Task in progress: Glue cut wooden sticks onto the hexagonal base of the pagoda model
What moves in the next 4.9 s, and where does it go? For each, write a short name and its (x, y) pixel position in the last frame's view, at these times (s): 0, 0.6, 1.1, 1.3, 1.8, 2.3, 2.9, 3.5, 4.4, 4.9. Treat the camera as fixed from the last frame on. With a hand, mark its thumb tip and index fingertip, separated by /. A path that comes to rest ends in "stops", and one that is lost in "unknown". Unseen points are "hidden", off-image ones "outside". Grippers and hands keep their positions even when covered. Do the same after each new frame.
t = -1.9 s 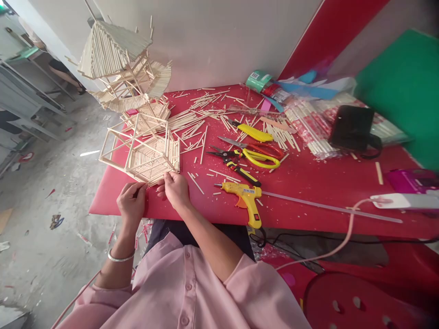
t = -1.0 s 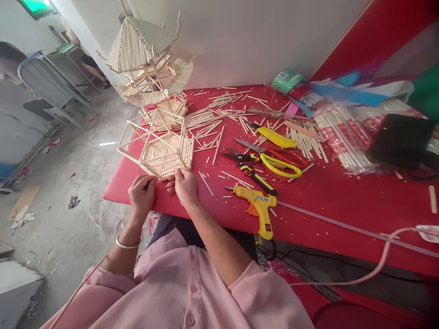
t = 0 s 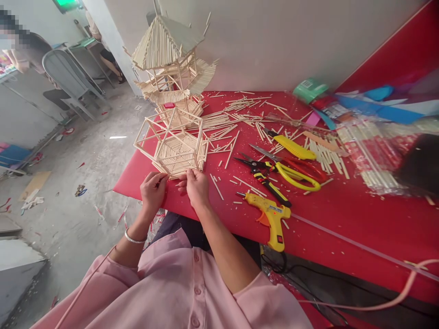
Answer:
thin wooden stick: (178, 175) (177, 175) (192, 187) (201, 186) (189, 202) (183, 194) (186, 190) (181, 198) (181, 199) (185, 201)
black and yellow snips: (263, 175) (263, 175) (263, 175) (263, 175) (263, 175) (262, 173) (250, 195) (220, 212) (216, 212) (216, 216)
left hand: (166, 176)/(168, 177) (165, 175)/(169, 177) (174, 188)/(177, 188) (188, 193)/(182, 182) (185, 187)/(186, 186) (186, 193)/(191, 193) (188, 192)/(192, 190) (189, 198)/(190, 198) (187, 200)/(191, 200) (187, 201)/(189, 206)
right hand: (187, 168)/(182, 177) (187, 168)/(182, 176) (199, 186)/(198, 189) (207, 184)/(205, 190) (279, 185)/(271, 182) (269, 188)/(278, 165) (250, 215)/(245, 190) (231, 232)/(220, 200) (226, 233)/(215, 204) (224, 237)/(222, 221)

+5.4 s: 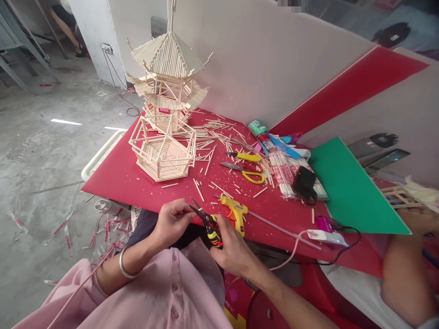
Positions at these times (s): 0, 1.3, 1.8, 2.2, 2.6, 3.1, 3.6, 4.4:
thin wooden stick: (193, 212) (193, 218) (194, 219) (192, 216) (192, 215) (194, 215) (188, 206) (187, 204)
black and yellow snips: (210, 226) (206, 232) (207, 234) (205, 230) (206, 229) (208, 223) (208, 222) (235, 199)
left hand: (195, 212)/(194, 217) (195, 217)/(194, 226) (195, 219)/(197, 225) (194, 215)/(195, 224) (193, 214)/(191, 226) (196, 214)/(199, 222) (193, 206)/(194, 210) (192, 203)/(191, 207)
right hand: (213, 243)/(208, 224) (211, 251)/(209, 233) (213, 255)/(210, 238) (211, 252)/(208, 234) (209, 250)/(204, 225) (210, 239)/(209, 231) (212, 242)/(208, 216) (229, 210)/(236, 198)

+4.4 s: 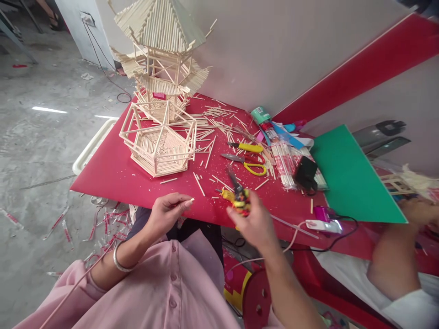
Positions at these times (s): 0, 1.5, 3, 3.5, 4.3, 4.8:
thin wooden stick: (188, 202) (165, 173) (165, 172) (164, 171) (192, 188) (179, 191)
black and yellow snips: (239, 196) (255, 181) stops
left hand: (193, 202)/(192, 204) (160, 176)/(151, 168) (152, 174)/(155, 171) (153, 173)/(155, 172) (191, 186)/(187, 194) (184, 188)/(182, 189)
right hand: (231, 205)/(239, 193) (175, 163)/(173, 171) (173, 161)/(172, 169) (173, 161)/(171, 170) (197, 195)/(191, 187) (236, 215)/(241, 210)

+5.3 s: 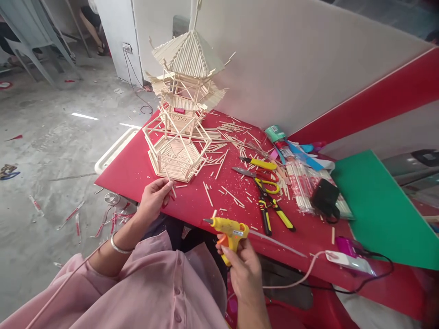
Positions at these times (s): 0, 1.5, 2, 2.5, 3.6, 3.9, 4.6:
thin wooden stick: (171, 185) (227, 188) (169, 190) (165, 185) (166, 184) (167, 183) (176, 180)
yellow hot glue gun: (230, 231) hidden (206, 198) (186, 182) (185, 181) (191, 185) (211, 192)
left hand: (176, 181)/(173, 190) (226, 188)/(223, 192) (173, 186)/(173, 190) (169, 181)/(167, 185) (169, 179)/(166, 183) (170, 177)/(167, 182) (175, 171)/(172, 177)

